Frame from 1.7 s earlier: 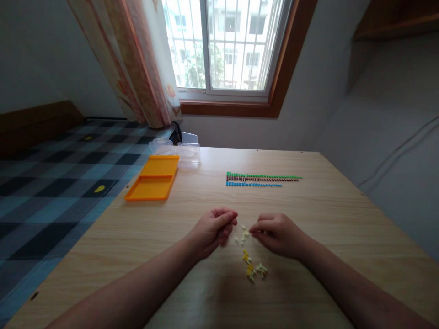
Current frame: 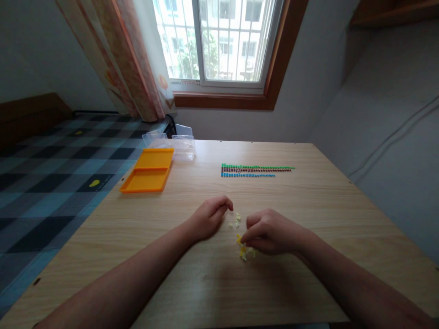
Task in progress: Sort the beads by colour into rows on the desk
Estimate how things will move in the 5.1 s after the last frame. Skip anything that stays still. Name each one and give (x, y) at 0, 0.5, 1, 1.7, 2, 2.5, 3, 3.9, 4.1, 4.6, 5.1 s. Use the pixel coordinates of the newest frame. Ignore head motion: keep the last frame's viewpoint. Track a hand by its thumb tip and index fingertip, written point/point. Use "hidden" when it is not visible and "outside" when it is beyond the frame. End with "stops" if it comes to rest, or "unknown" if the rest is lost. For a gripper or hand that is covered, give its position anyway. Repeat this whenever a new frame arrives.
small cluster of pale yellow beads: (252, 251) (252, 251) (252, 251) (253, 251) (254, 251) (255, 251) (255, 251) (254, 240) stops
bright yellow beads: (243, 249) (243, 249) (243, 249) (243, 249) (243, 249) (243, 249) (245, 247) (240, 239) stops
left hand: (227, 206)/(231, 213) (223, 240)/(243, 248) (223, 243)/(244, 253) (214, 226)/(231, 228) (226, 245)/(229, 252) (229, 255)/(245, 264) (232, 250)/(247, 254) (239, 261)/(253, 253) (239, 262)/(243, 260) (260, 270)/(248, 257) (262, 263)/(251, 257)
right hand: (250, 243)/(243, 247) (252, 244)/(247, 249) (253, 226)/(250, 229) (261, 244)/(254, 249) (261, 236)/(256, 241) (263, 253)/(266, 251) (264, 248)/(269, 249) (259, 246)/(268, 247) (259, 241)/(267, 242) (258, 221)/(267, 225) (257, 224)/(265, 226)

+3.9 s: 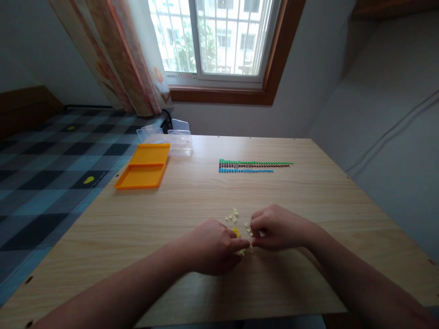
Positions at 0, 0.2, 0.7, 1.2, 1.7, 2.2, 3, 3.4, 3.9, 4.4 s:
small cluster of pale yellow beads: (250, 235) (251, 233) (252, 232) (252, 232) (252, 232) (252, 232) (249, 231) (245, 227) (239, 215) (239, 216)
left hand: (235, 256)/(249, 248) (235, 257)/(240, 255) (256, 264)/(245, 252) (259, 257)/(248, 252) (230, 257)/(223, 257) (241, 205)/(234, 209) (229, 209)/(219, 216) (233, 223)/(218, 223) (237, 231)/(221, 224) (236, 228)/(222, 224)
right hand: (256, 241)/(264, 242) (256, 236)/(264, 237) (255, 217)/(264, 220) (254, 219)/(262, 222) (254, 215)/(263, 219) (256, 212)/(264, 215) (255, 232)/(264, 230) (250, 229)/(262, 227) (244, 217)/(257, 221) (249, 236)/(260, 232)

